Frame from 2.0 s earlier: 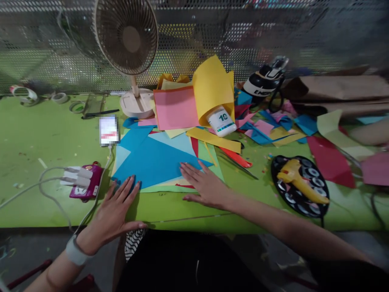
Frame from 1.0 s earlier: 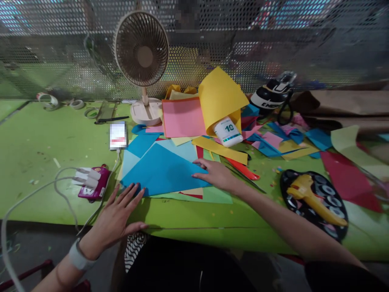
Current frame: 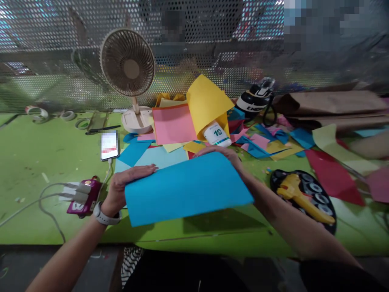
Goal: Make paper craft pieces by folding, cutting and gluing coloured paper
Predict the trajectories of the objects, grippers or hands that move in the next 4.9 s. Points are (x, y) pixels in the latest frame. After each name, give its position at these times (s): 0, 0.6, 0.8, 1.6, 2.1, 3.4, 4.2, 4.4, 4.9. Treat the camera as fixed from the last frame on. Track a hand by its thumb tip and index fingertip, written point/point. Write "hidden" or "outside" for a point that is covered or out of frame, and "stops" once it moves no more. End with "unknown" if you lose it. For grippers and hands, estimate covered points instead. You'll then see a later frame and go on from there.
large folded blue paper sheet: (191, 187) (171, 184) (172, 182) (171, 176) (172, 169) (172, 167) (174, 165) stops
left hand: (146, 183)/(153, 172) (140, 192)/(153, 189) (141, 191)/(155, 187) (142, 199)/(146, 196) (145, 184)/(131, 193) (146, 177)/(138, 181) (167, 202)/(170, 177) (168, 208)/(170, 180) (168, 208)/(169, 180)
right hand: (203, 160)/(197, 158) (192, 170)/(182, 172) (191, 185)/(178, 174) (195, 186)/(178, 183) (187, 178)/(187, 178) (183, 209)/(172, 184) (182, 210)/(172, 186) (182, 209)/(172, 185) (182, 227)/(168, 194)

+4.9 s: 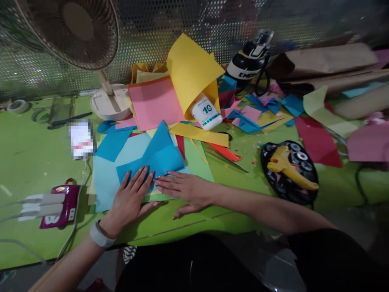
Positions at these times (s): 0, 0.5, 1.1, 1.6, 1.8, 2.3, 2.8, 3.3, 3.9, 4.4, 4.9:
right hand: (174, 220)/(156, 188) (174, 220)/(157, 185) (171, 215)/(160, 181) (170, 213)/(162, 179) (169, 212)/(162, 180) (169, 212)/(163, 179) (176, 210)/(170, 175) (158, 176)/(164, 175) (153, 187)/(165, 179) (174, 177)/(181, 166) (175, 177)/(182, 166)

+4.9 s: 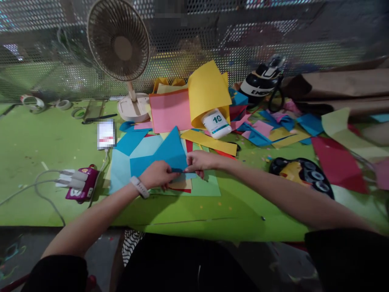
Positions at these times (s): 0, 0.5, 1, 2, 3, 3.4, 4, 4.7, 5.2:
orange and black utility knife: (229, 157) (229, 157) (229, 157) (229, 157) (229, 153) (241, 157) (225, 159) (211, 152) (214, 165)
left hand: (182, 173)/(170, 185) (187, 174)/(172, 182) (160, 180)/(144, 188) (174, 185)/(177, 165) (168, 173)/(168, 156) (168, 173)/(168, 155) (168, 173)/(171, 157) stops
right hand: (181, 175)/(189, 166) (180, 176)/(189, 166) (180, 175)/(189, 166) (179, 173)/(189, 165) (230, 158)/(230, 147) (249, 163)/(244, 157) (223, 158)/(223, 162) (209, 150)/(204, 150) (206, 171)/(202, 159)

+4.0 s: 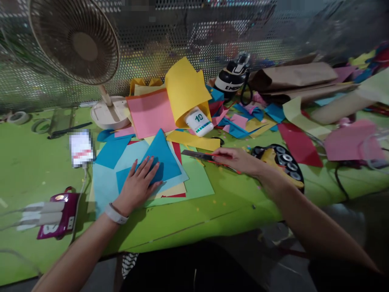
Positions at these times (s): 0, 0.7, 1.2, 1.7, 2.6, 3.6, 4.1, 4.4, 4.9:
orange and black utility knife: (213, 158) (199, 152) (204, 165) (200, 170) (195, 174) (183, 177) (187, 178) (186, 179) (183, 181)
left hand: (160, 182)/(160, 164) (159, 182)/(160, 165) (160, 182)/(161, 166) (159, 181)/(161, 167) (159, 182)/(161, 167) (160, 182)/(161, 167) (145, 176)/(155, 167) (139, 181)/(149, 172) (139, 181)/(149, 172)
right hand: (211, 158)/(211, 161) (196, 151)/(192, 151) (197, 173)/(191, 161) (196, 173)/(189, 165) (196, 179)/(189, 168) (186, 184)/(183, 174) (188, 183)/(184, 173) (185, 185)/(186, 177) (183, 187)/(183, 180)

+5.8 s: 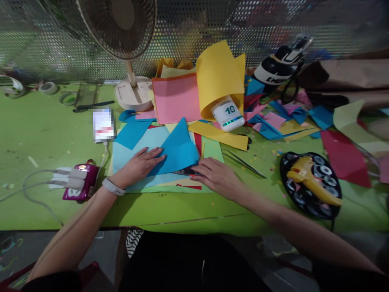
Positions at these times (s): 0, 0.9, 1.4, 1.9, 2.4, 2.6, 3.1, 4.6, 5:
orange and black utility knife: (193, 171) (183, 175) (177, 175) (173, 176) (168, 177) (164, 177) (163, 176) (164, 184) (236, 153)
left hand: (155, 164)/(166, 158) (150, 164)/(154, 161) (149, 164)/(154, 161) (148, 164)/(153, 161) (147, 164)/(153, 161) (147, 164)/(153, 160) (143, 171)/(154, 162) (147, 168)/(155, 161) (155, 167)/(148, 156)
right hand: (192, 178)/(192, 173) (188, 182)/(188, 174) (182, 181)/(182, 174) (178, 182)/(179, 175) (174, 183)/(175, 175) (170, 182)/(172, 175) (171, 183)/(173, 176) (170, 191)/(165, 181) (227, 156)/(226, 152)

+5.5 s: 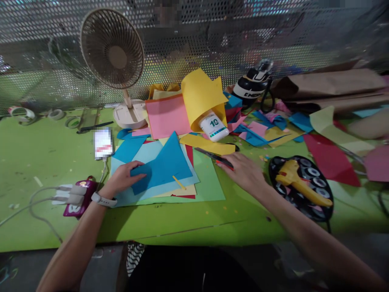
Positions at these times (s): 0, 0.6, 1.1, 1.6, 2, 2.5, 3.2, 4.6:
blue paper offcut strip: (142, 177) (131, 150) (130, 152) (137, 146) (140, 143) (142, 140) (153, 126) (153, 126)
thin yellow paper sliver: (179, 182) (179, 182) (179, 182) (179, 182) (179, 182) (179, 182) (193, 172) hidden
left hand: (145, 174)/(144, 165) (120, 159)/(121, 154) (123, 159)/(124, 154) (129, 151)/(131, 149) (133, 147)/(135, 146) (145, 150)/(144, 146) (165, 166)/(161, 160) (166, 187)/(175, 180)
right hand: (219, 162)/(221, 159) (212, 162)/(214, 156) (144, 147)/(143, 137) (153, 140)/(148, 133) (159, 131)/(157, 131) (171, 156)/(173, 154) (205, 164)/(203, 162) (191, 185)/(176, 179)

